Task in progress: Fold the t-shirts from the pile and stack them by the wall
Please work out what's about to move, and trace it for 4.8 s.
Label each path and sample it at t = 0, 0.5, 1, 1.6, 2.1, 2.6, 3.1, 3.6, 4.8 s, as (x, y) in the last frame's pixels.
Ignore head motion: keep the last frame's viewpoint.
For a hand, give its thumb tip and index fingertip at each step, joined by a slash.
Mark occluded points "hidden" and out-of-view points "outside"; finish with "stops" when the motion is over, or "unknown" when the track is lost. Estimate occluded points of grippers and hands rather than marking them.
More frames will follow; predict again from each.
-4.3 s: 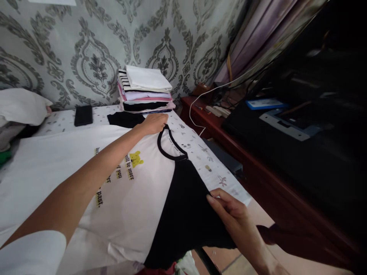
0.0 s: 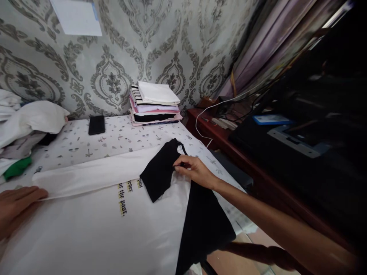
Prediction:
right hand: (175, 169)/(174, 171) (176, 138)/(178, 144) (180, 141)/(178, 142) (176, 163)/(184, 165) (177, 159)/(184, 162) (173, 173)/(177, 172) (185, 181)/(188, 172) (160, 156)/(162, 145) (182, 153)/(184, 160)

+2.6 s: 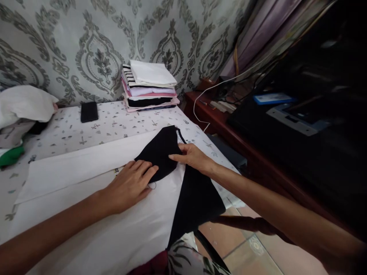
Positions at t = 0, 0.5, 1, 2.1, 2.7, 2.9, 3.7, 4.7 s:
white t-shirt with black sleeves: (120, 187) (123, 185) (129, 184) (123, 186) (123, 185) (121, 186) (127, 183) (125, 187)
left hand: (152, 183)/(158, 170) (150, 181)/(151, 183) (146, 151)/(142, 138) (42, 202)/(45, 197) (14, 205)/(21, 193) (11, 202)/(20, 201) (17, 196)/(14, 202) (19, 193)/(14, 191)
right hand: (168, 156)/(171, 155) (180, 163)/(183, 155) (156, 142)/(158, 131) (178, 138)/(180, 144) (171, 147)/(176, 148) (172, 143)/(177, 142) unknown

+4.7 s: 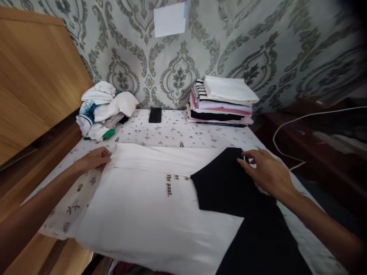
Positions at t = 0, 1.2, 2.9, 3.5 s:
left hand: (112, 159)/(108, 156) (126, 143)/(121, 144) unknown
right hand: (239, 159)/(240, 156) (238, 147)/(239, 150) (125, 163)/(127, 168) (129, 172)/(130, 178)

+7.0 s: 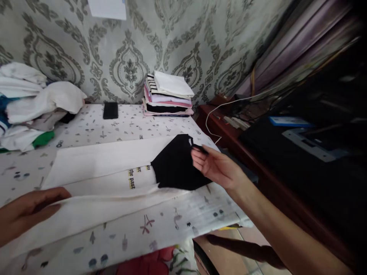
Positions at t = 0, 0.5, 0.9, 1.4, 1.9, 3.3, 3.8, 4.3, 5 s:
white t-shirt with black sleeves: (134, 176) (134, 172) (133, 174) (134, 173) (138, 173) (145, 172) (144, 171) (155, 168) (150, 175)
right hand: (202, 145)/(193, 151) (196, 154)/(193, 154) (184, 150)/(183, 145) (186, 152)/(187, 153) (206, 160)/(205, 168) (215, 176)/(212, 169) (213, 176)/(211, 168) (219, 179)/(217, 180) (203, 186)/(201, 188)

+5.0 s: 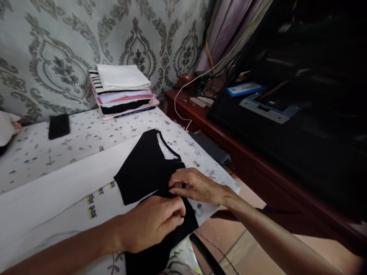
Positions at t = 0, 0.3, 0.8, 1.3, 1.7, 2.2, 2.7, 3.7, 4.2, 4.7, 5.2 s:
white t-shirt with black sleeves: (99, 203) (100, 200) (99, 209) (95, 210) (97, 209) (98, 194) (99, 194) (95, 199) (95, 201) stops
left hand: (181, 214)/(179, 220) (153, 184)/(155, 173) (133, 172)/(137, 175) (150, 178)/(143, 152) (128, 160)/(137, 150) (103, 105)/(110, 103) (103, 121)/(108, 118) (128, 183)/(135, 188) (103, 181)/(110, 177) (94, 168)/(105, 161) (86, 161)/(97, 161)
right hand: (169, 189)/(169, 191) (165, 168)/(162, 159) (156, 157)/(156, 156) (146, 147)/(147, 139) (149, 145)/(151, 141) (147, 140)/(140, 140) (152, 133)/(147, 133) (155, 133)/(154, 136) (153, 132)/(154, 134) (155, 134)/(148, 127) (155, 133)/(149, 126)

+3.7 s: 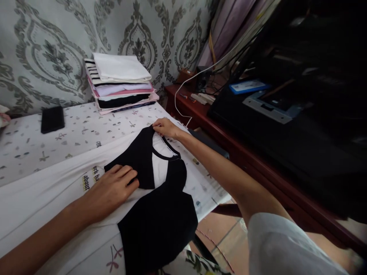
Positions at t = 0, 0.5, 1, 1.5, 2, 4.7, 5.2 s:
left hand: (127, 180)/(134, 185) (101, 178)/(108, 174) (91, 165)/(103, 158) (83, 157)/(94, 157) (97, 169)/(117, 166) unknown
right hand: (155, 129)/(154, 132) (153, 128)/(153, 130) (154, 130)/(147, 123) (155, 129)/(148, 122) (157, 128)/(152, 129) (139, 156)/(136, 160) (140, 155)/(148, 159)

